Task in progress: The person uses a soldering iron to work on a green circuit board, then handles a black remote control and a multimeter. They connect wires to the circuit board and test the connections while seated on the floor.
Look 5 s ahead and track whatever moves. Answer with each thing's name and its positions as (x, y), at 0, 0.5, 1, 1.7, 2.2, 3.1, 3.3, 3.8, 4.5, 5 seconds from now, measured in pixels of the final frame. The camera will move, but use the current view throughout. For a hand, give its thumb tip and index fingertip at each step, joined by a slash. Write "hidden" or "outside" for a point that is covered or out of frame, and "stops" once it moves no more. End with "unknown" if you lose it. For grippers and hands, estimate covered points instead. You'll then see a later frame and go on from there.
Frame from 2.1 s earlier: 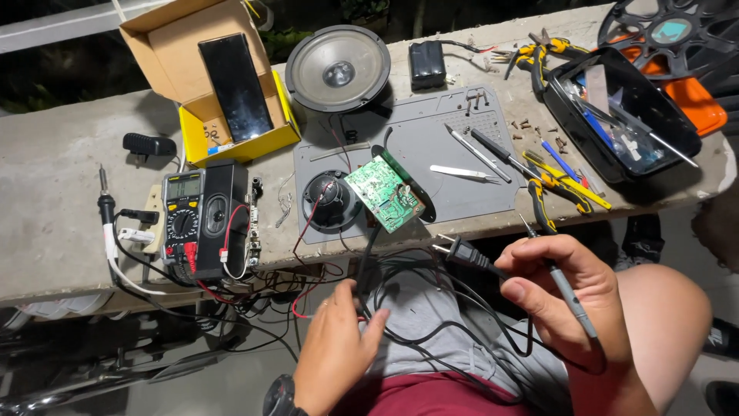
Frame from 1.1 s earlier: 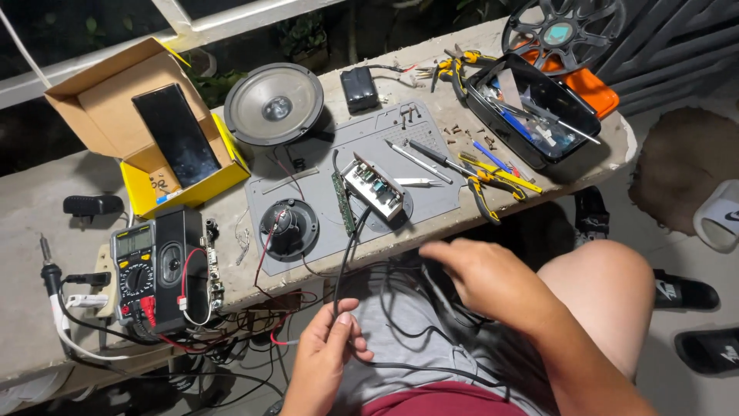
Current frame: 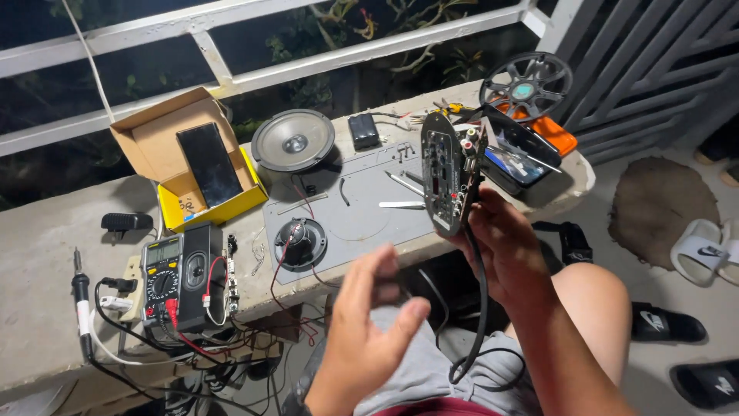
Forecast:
amplifier circuit module with black faceplate: (450, 173) (437, 259) (445, 248) (294, 178) (272, 193) (380, 211) (385, 210) (395, 221) stops
black power cord with plug: (479, 329) (490, 378) (463, 370) (388, 309) (319, 323) (574, 280) (688, 309) (513, 326) (395, 382) (478, 333)
small orange circuit board: (471, 156) (457, 247) (474, 234) (331, 164) (314, 179) (394, 210) (401, 209) (404, 224) stops
left hand: (422, 302)/(394, 249) (466, 321)/(447, 267) (462, 302)/(448, 257) (321, 221)/(308, 239) (305, 244)/(302, 215) (401, 221)/(366, 243) (407, 224)/(381, 247) (394, 243)/(384, 221) (371, 397)/(397, 363) (253, 329)/(260, 286)
right hand: (475, 219)/(476, 194) (470, 285)/(462, 248) (499, 288)/(504, 234) (500, 290)/(488, 295) (443, 343)/(431, 337) (608, 354)/(607, 364) (702, 385)/(670, 360) (521, 414)/(522, 356) (412, 393)/(400, 352) (577, 299)/(557, 258)

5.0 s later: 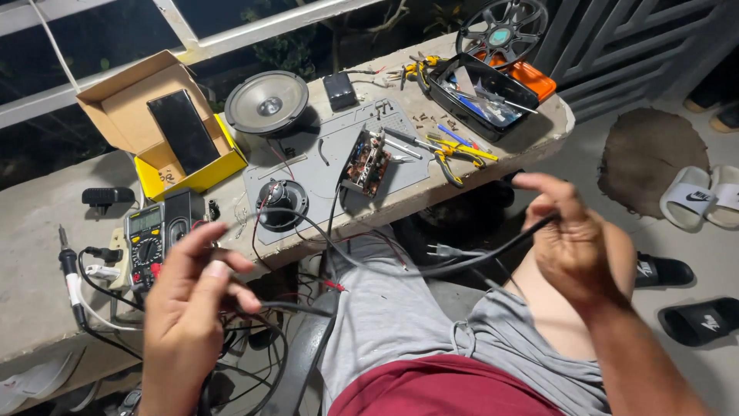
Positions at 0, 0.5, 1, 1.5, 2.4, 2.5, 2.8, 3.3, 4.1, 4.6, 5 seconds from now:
amplifier circuit module with black faceplate: (364, 163) (364, 163) (364, 163) (364, 163) (354, 145) (352, 144) (347, 146) (343, 141) (347, 140) stops
black power cord with plug: (450, 268) (393, 304) (386, 338) (320, 281) (369, 250) stops
small orange circuit board: (373, 166) (373, 166) (373, 166) (373, 166) (386, 154) (386, 155) (392, 151) (389, 135) (390, 133) (395, 136) (396, 136)
left hand: (220, 265)/(226, 227) (281, 286)/(283, 261) (346, 321)/(341, 267) (264, 280)/(278, 265) (343, 198)/(335, 165) (344, 197)/(336, 165) (346, 198)/(336, 169) (351, 204)/(335, 169) (355, 210)/(334, 170) stops
right hand: (543, 225)/(521, 185) (440, 209)/(393, 195) (349, 282)/(321, 246) (354, 239)/(368, 162) (381, 186)/(408, 120) (386, 184)/(410, 119) (400, 170)/(414, 111) (402, 138)/(404, 105) (404, 135)/(402, 110) (413, 141)/(403, 120) (413, 141)/(402, 125)

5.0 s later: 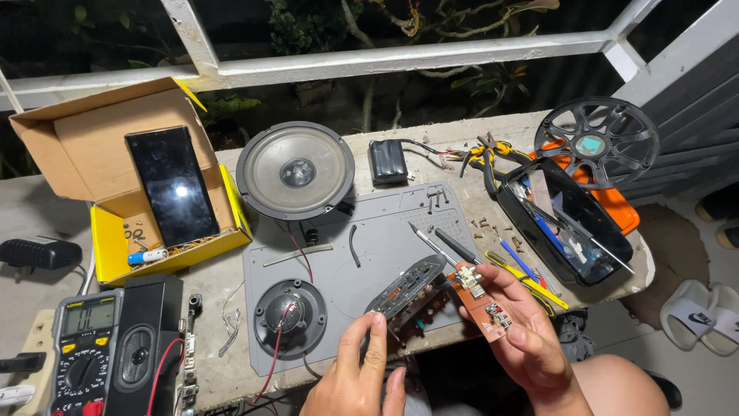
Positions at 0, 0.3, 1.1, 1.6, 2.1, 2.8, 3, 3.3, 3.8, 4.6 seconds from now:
amplifier circuit module with black faceplate: (411, 294) (411, 293) (410, 292) (410, 292) (411, 299) (403, 299) (402, 301) (405, 307) (412, 311) (419, 315)
small orange circuit board: (480, 303) (478, 306) (473, 309) (467, 308) (442, 312) (423, 309) (422, 311) (425, 312) (432, 315) hidden
left hand: (396, 369)/(379, 315) (397, 370)/(381, 315) (397, 371)/(380, 315) (397, 371)/(381, 315) (409, 383)/(380, 319) (404, 395)/(379, 329) (404, 395)/(380, 331) (398, 393)/(374, 332) (382, 412)/(380, 376) (406, 403)/(401, 349)
right hand: (511, 332)/(479, 268) (505, 338)/(479, 271) (496, 344)/(476, 275) (486, 343)/(475, 273) (430, 350)/(459, 281) (396, 338)/(434, 266) (397, 354)/(427, 269) (407, 361)/(443, 276) outside (403, 346)/(435, 269)

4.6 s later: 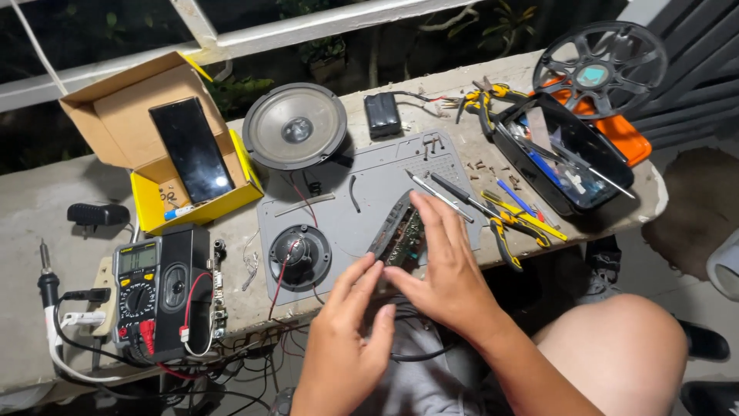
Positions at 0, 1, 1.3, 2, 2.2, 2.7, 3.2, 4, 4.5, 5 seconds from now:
black power cord with plug: (421, 355) (421, 355) (421, 355) (421, 355) (421, 355) (421, 355) (441, 333) (392, 317) (296, 341) (260, 363)
small orange circuit board: hidden (436, 242) (441, 233) (460, 200) (454, 201) (434, 214) (408, 219) stops
left hand: (387, 308)/(383, 265) (393, 313)/(368, 268) (391, 312)/(369, 268) (390, 311)/(371, 269) (391, 311)/(373, 269) (397, 316)/(375, 277) (403, 324)/(379, 278) (394, 344)/(400, 308) (283, 365)/(308, 339) (250, 389)/(251, 371)
right hand: (390, 268)/(413, 196) (452, 272)/(458, 197) (461, 256)/(463, 188) (495, 185)/(459, 185) (479, 185)/(462, 177) (463, 214)/(459, 200) (452, 262)/(449, 243) (420, 345)/(424, 327) (373, 318)/(369, 303) (390, 275)/(398, 254)

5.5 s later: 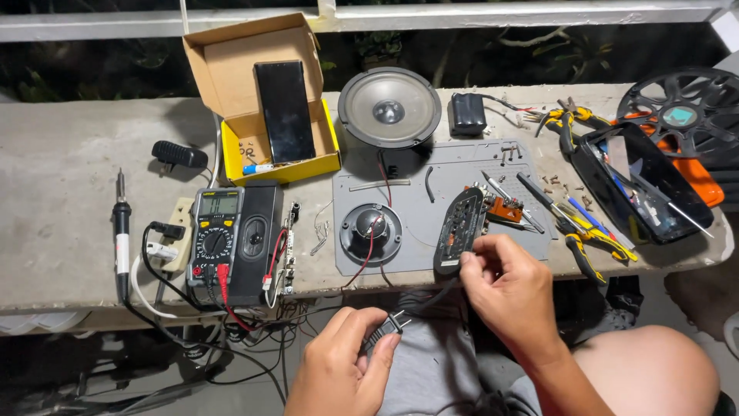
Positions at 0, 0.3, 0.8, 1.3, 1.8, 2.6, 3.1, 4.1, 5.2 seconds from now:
amplifier circuit module with black faceplate: (461, 231) (473, 236) (498, 241) (493, 242) (476, 235) (480, 232) (480, 228) (484, 223) (478, 224)
black power cord with plug: (398, 320) (428, 316) (472, 317) (481, 311) (467, 310) (396, 306) (282, 389) (316, 351) (334, 329)
left hand: (393, 338)/(389, 323) (418, 330)/(414, 307) (460, 333)/(474, 279) (474, 322)/(490, 270) (476, 326)/(475, 272) (339, 344)/(340, 309) (139, 344)/(126, 314) (112, 204)/(109, 216) (138, 208)/(161, 215)
right hand: (469, 257)/(471, 256) (503, 262)/(498, 260) (535, 268)/(530, 266) (534, 275)/(528, 268) (523, 265)/(517, 260) (498, 267)/(510, 241) (479, 261)/(504, 241) (500, 248)/(508, 225) (501, 235)/(506, 223)

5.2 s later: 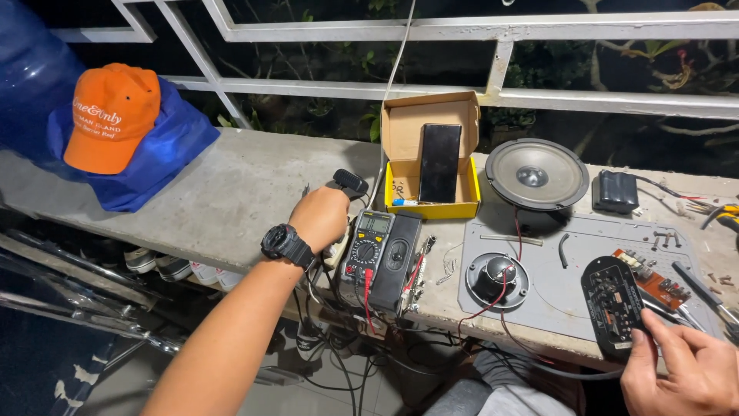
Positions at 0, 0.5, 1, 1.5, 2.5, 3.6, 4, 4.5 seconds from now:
amplifier circuit module with black faceplate: (614, 306) (613, 303) (621, 306) (625, 310) stops
black power cord with plug: (439, 365) (433, 357) (433, 362) (418, 367) (378, 317) stops
left hand: (325, 217)/(336, 226) (342, 204)/(350, 200) (346, 219)/(344, 222) (344, 221)/(347, 213) (581, 358)/(608, 331) (587, 366)/(619, 336) stops
right hand: (645, 321)/(654, 310) (648, 324)/(650, 308) (661, 339)/(652, 313) (674, 351)/(655, 325) (664, 341)/(660, 325) (669, 344)/(665, 331) (668, 343)/(662, 331) (668, 351)/(662, 336)

